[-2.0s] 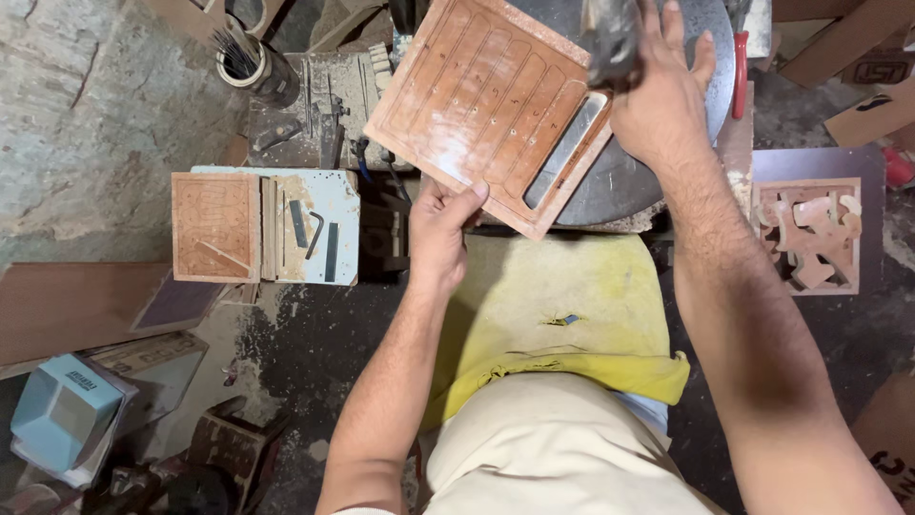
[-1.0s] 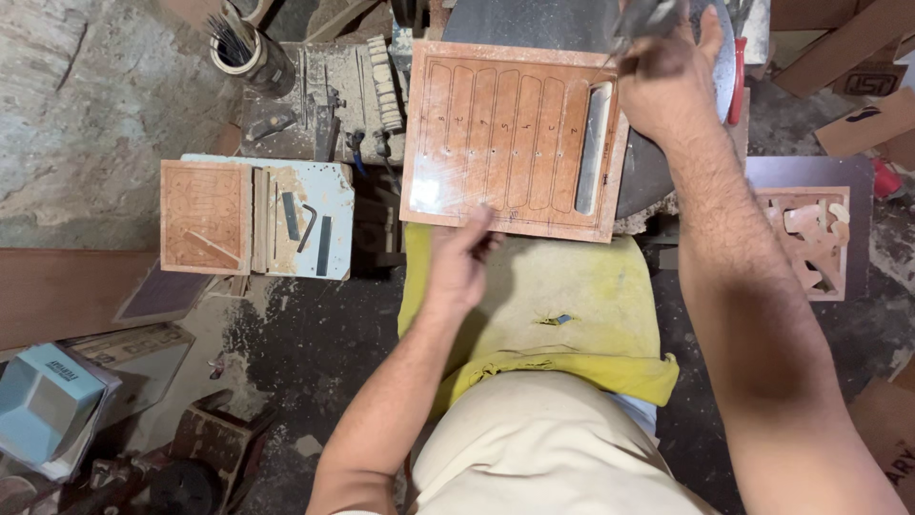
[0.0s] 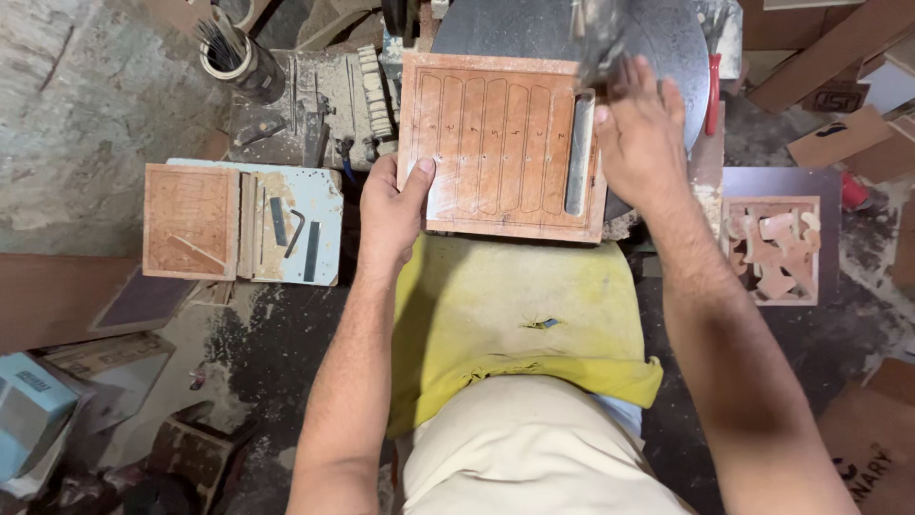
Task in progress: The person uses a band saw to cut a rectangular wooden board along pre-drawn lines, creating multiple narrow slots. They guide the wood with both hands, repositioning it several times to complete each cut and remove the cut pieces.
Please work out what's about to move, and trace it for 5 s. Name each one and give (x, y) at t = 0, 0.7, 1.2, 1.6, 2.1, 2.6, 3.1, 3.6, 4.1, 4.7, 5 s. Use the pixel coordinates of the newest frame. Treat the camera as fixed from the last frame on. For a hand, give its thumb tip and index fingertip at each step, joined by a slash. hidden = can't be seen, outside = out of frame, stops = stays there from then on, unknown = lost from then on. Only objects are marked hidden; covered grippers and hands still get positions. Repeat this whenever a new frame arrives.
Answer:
wooden board with slot outlines: (505, 146) (506, 136) (507, 130) (506, 125) (508, 118) (508, 110) (510, 103) (511, 94) (511, 86) (512, 78) (511, 76)
left hand: (426, 161)/(424, 161) (431, 152)/(426, 152) (430, 150)/(426, 151) (431, 144)/(424, 145) (432, 136)/(425, 138) (432, 129)/(425, 131) (433, 121)/(425, 125) (434, 113)/(423, 119) (435, 104)/(424, 113) (436, 95)/(424, 103) (436, 90)/(425, 100)
right hand: (602, 108)/(601, 95) (610, 101)/(615, 77) (612, 97)/(615, 84) (613, 95)/(615, 82) (613, 86)/(612, 76) (619, 92)/(631, 21) (620, 78)/(622, 60) (622, 76)/(619, 68) (630, 83)/(622, 86) (624, 64)/(625, 18) (629, 72)/(628, 11)

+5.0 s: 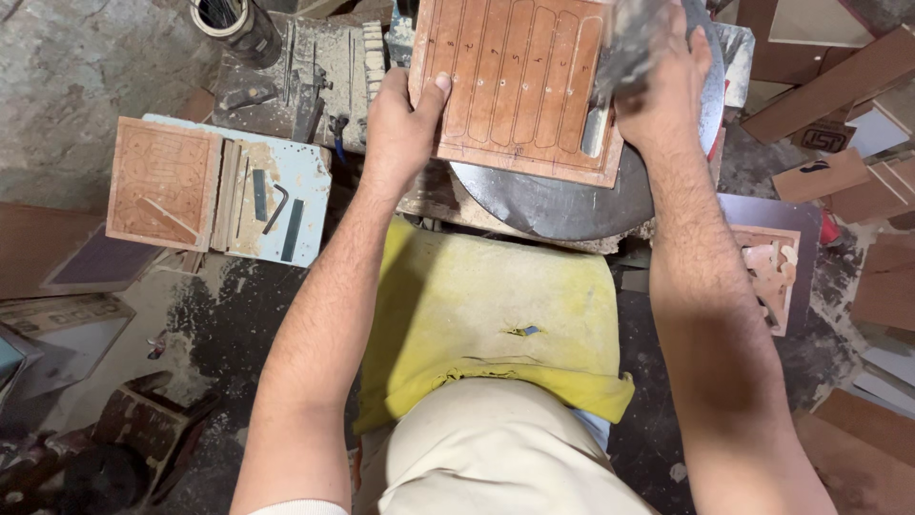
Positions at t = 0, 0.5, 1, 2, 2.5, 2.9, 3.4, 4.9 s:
wooden board with slot outlines: (519, 74) (519, 64) (522, 58) (527, 51) (527, 45) (527, 42) (524, 41) (490, 92)
left hand: (442, 79)/(429, 88) (445, 67)/(430, 79) (445, 59)/(432, 71) (449, 45)/(431, 63) (447, 40)/(432, 63) (449, 34)/(431, 52) (448, 37)/(428, 53) (562, 79)/(591, 35)
right hand: (636, 85)/(642, 24) (622, 83)/(664, 3) (643, 39)/outside (619, 52)/(632, 13) (665, 1)/outside outside (652, 8)/outside (597, 121)/(599, 105)

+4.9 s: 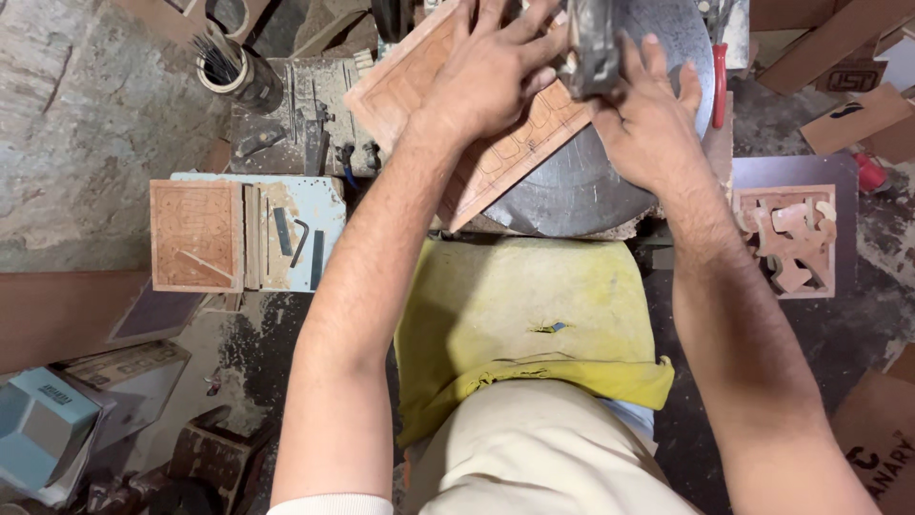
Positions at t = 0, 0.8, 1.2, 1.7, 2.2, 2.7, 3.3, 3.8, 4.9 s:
wooden board with slot outlines: (483, 97) (495, 142) (491, 139) (505, 171) (511, 175) (503, 167) (497, 154) (515, 173) (523, 174)
left hand: (552, 73)/(575, 25) (541, 96)/(548, 45) (543, 97)/(552, 49) (534, 113)/(530, 58) (531, 113)/(521, 58) (535, 111)/(537, 60) (538, 102)/(549, 51) (536, 110)/(537, 59) (540, 101)/(551, 48)
right hand: (595, 107)/(595, 90) (597, 97)/(602, 79) (599, 107)/(604, 69) (599, 101)/(598, 67) (598, 100)/(600, 81) (600, 107)/(600, 66) (605, 109)/(607, 66) (595, 97)/(597, 70) (597, 96)/(611, 54)

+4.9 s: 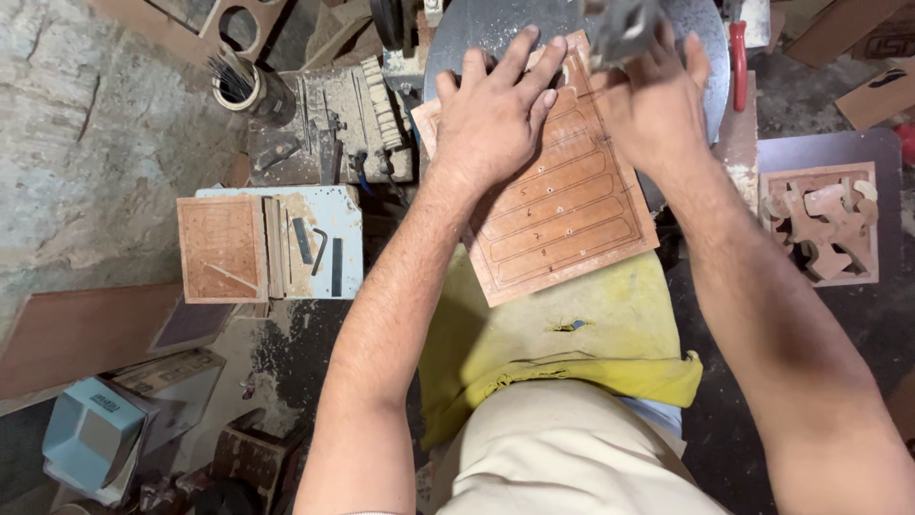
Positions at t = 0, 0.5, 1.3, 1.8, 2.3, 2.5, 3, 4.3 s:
wooden board with slot outlines: (536, 172) (547, 170) (579, 171) (606, 166) (625, 158) (628, 154) (629, 149) (636, 133)
left hand: (550, 96)/(559, 41) (544, 94)/(546, 39) (546, 102)/(526, 52) (551, 117)/(517, 67) (557, 120)/(534, 72) (557, 118)/(546, 55) (557, 119)/(538, 57) (557, 103)/(539, 41)
right hand: (609, 87)/(622, 42) (603, 105)/(599, 81) (615, 96)/(611, 77) (615, 88)/(617, 83) (619, 77)/(627, 38) (618, 84)/(619, 51) (718, 136)/(782, 65) (718, 142)/(755, 89)

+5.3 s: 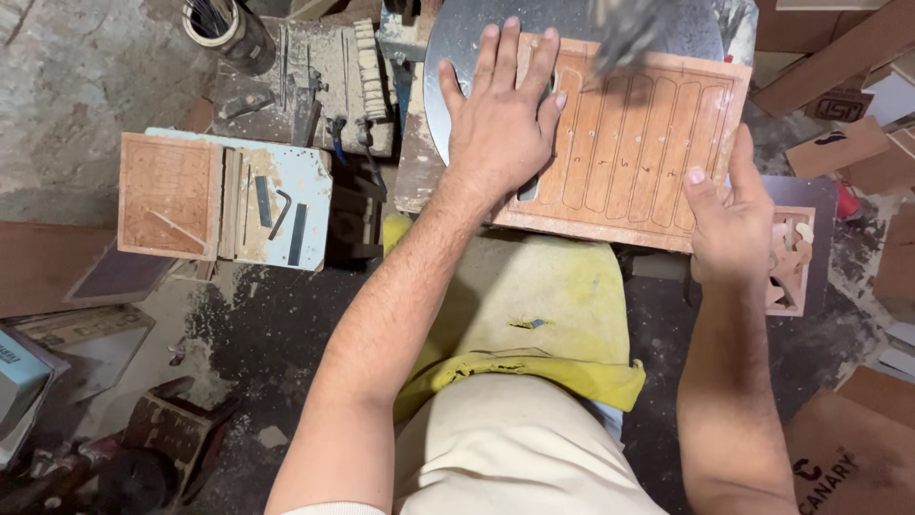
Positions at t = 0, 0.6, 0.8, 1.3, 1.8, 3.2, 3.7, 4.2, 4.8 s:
left hand: (554, 99)/(549, 32) (555, 114)/(542, 49) (555, 114)/(542, 50) (559, 106)/(551, 36) (561, 101)/(549, 34) (561, 96)/(557, 30) (564, 86)/(560, 18) (560, 92)/(550, 24) (563, 87)/(555, 17)
right hand: (692, 172)/(726, 125) (696, 170)/(729, 120) (699, 170)/(728, 119) (701, 171)/(735, 126) (699, 165)/(734, 119) (700, 175)/(737, 122) (703, 159)/(741, 106) stops

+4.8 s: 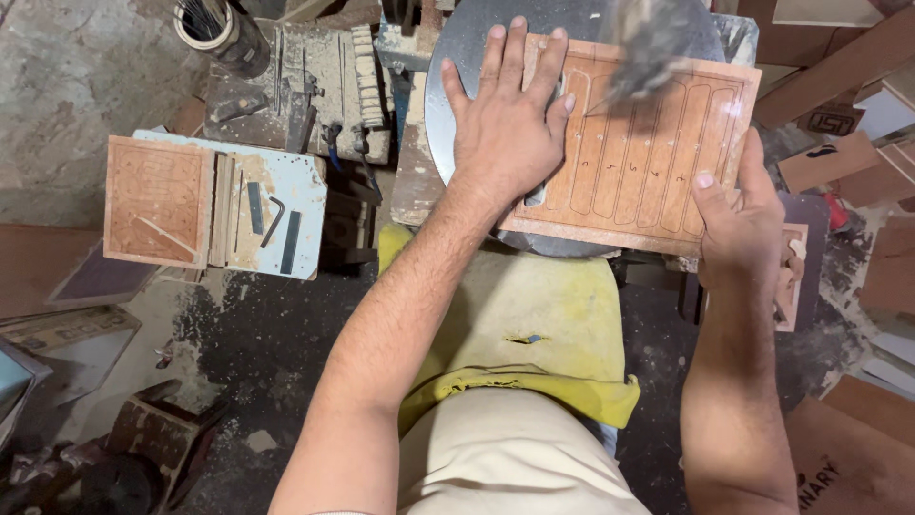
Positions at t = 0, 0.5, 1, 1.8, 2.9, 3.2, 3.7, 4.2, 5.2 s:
wooden board with slot outlines: (629, 146) (629, 139) (628, 139) (630, 145) (632, 133) (631, 136) (633, 125) (629, 131) (627, 138)
right hand: (701, 175)/(738, 123) (703, 167)/(736, 116) (701, 172)/(735, 119) (708, 170)/(738, 119) (708, 165)/(746, 114) (707, 166)/(740, 108) (711, 150)/(741, 97) (702, 169)/(739, 118) (695, 180)/(729, 123)

